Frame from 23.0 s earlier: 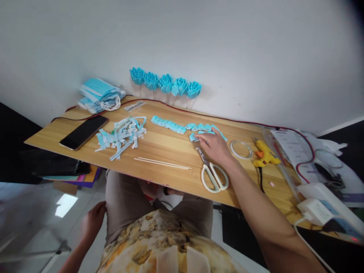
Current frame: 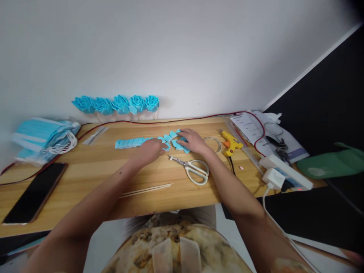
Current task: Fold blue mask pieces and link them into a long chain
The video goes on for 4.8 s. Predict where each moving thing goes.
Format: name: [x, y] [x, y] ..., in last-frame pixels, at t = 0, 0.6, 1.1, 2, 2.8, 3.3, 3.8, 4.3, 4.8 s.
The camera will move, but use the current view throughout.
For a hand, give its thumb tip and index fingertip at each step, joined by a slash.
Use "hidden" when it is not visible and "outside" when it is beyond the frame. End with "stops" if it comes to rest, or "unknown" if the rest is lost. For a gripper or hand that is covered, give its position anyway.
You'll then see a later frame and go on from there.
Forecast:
folded blue mask petal: [161, 140] [152, 142] hidden hidden hidden hidden hidden hidden hidden
left hand: [164, 151]/[166, 149] [149, 139]/[151, 138] [159, 150]/[165, 152] [120, 130]/[122, 133] [113, 139]/[112, 147] [115, 139]/[114, 145] [106, 136]/[109, 135] [140, 146]/[144, 144] [138, 146]/[143, 144]
right hand: [177, 142]/[176, 134] [186, 136]/[184, 136] [173, 149]/[168, 145] [166, 144]/[160, 142] [159, 136]/[149, 137] [176, 133]/[169, 129] [180, 132]/[176, 130] [163, 144]/[156, 142] [151, 144]/[148, 143]

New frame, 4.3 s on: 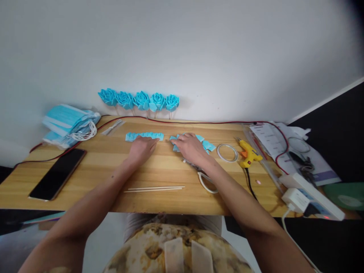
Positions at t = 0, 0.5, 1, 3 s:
right hand: [177, 145]/[170, 142] [165, 143]/[162, 142] [165, 143]/[161, 142] [206, 180]/[201, 169]

